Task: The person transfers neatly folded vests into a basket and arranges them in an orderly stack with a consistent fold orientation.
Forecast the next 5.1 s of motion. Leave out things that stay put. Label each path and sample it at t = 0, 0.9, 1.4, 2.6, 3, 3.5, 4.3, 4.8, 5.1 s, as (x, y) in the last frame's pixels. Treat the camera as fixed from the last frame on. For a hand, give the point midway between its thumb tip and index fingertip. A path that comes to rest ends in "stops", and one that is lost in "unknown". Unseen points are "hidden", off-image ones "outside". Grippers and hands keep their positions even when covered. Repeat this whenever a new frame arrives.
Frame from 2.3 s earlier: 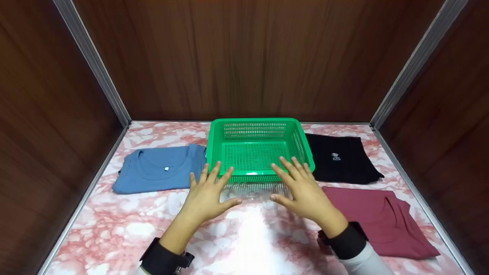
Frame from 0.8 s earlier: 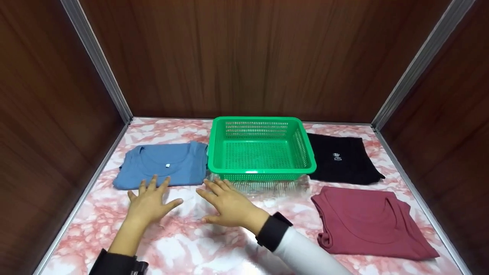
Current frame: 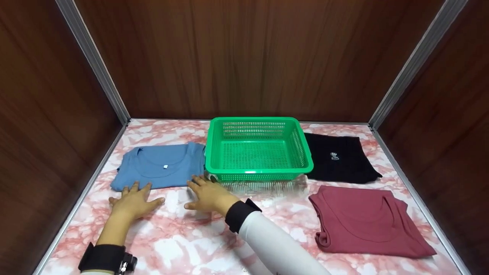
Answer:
folded blue vest: (160, 167) (159, 169) (156, 175) (155, 197) (155, 206) (158, 215) (173, 223) (188, 225) (201, 225)
left hand: (161, 187) (159, 192) (156, 198) (153, 223) (153, 235) (156, 248) (170, 260) (184, 263) (197, 262)
right hand: (189, 191) (189, 194) (190, 202) (188, 229) (191, 239) (196, 251) (212, 261) (228, 264) (240, 262)

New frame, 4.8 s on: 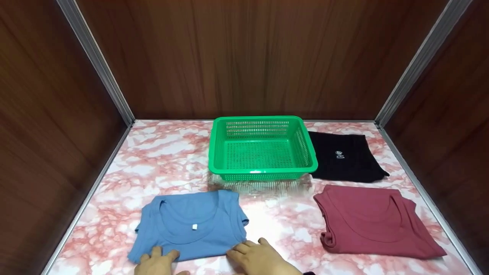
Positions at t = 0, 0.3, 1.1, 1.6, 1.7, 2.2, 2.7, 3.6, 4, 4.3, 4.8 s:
folded blue vest: (191, 225) (204, 225) (232, 223) (246, 222) (249, 222) (260, 221) stops
left hand: (189, 263) (201, 262) (222, 254) (239, 255) (240, 254) (251, 259) (257, 260) (249, 242) (227, 215) (222, 210) (222, 216)
right hand: (232, 264) (244, 262) (271, 257) (285, 257) (287, 257) (298, 255) (300, 255) (304, 226) (315, 209) (313, 204) (310, 214)

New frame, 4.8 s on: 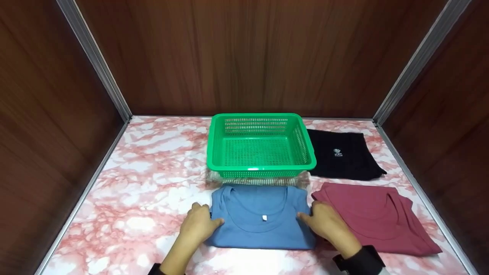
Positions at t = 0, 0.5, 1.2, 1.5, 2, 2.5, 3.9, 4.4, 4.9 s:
folded blue vest: (262, 217) (262, 217) (263, 217) (262, 217) (262, 219) (263, 219) (268, 198) (267, 184) (266, 174)
left hand: (220, 213) (224, 213) (226, 217) (226, 217) (226, 216) (225, 215) (224, 196) (222, 183) (221, 172)
right hand: (308, 212) (306, 213) (303, 213) (304, 212) (304, 210) (306, 210) (314, 186) (315, 174) (312, 165)

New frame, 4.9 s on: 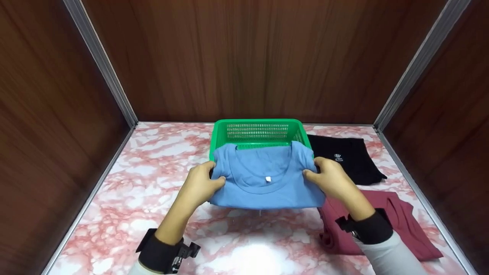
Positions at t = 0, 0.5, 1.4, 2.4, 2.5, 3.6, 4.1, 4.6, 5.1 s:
folded blue vest: (266, 177) (264, 168) (263, 153) (262, 144) (262, 144) (262, 145) (262, 147) stops
left hand: (222, 176) (221, 166) (224, 149) (227, 140) (227, 138) (229, 136) (230, 141) stops
right hand: (311, 169) (308, 160) (306, 145) (303, 137) (302, 136) (301, 137) (299, 138) stops

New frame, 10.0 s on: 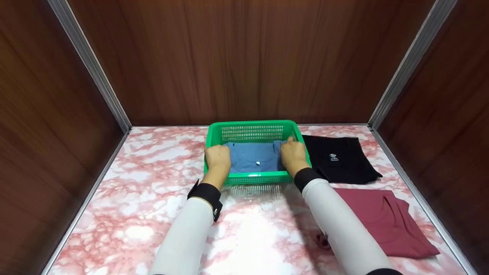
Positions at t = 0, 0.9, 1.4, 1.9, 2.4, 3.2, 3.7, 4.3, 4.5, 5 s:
folded maroon vest: (371, 222) (371, 222) (371, 222) (371, 222) (371, 222) (371, 222) (361, 221) (360, 221) (356, 222) (344, 225)
left hand: (228, 151) (231, 152) (240, 153) (273, 180) (305, 204) (324, 230) (327, 235) (326, 239) (322, 241) (305, 243)
right hand: (289, 147) (287, 146) (285, 150) (288, 161) (315, 165) (366, 182) (372, 196) (370, 197) (367, 198) (353, 202)

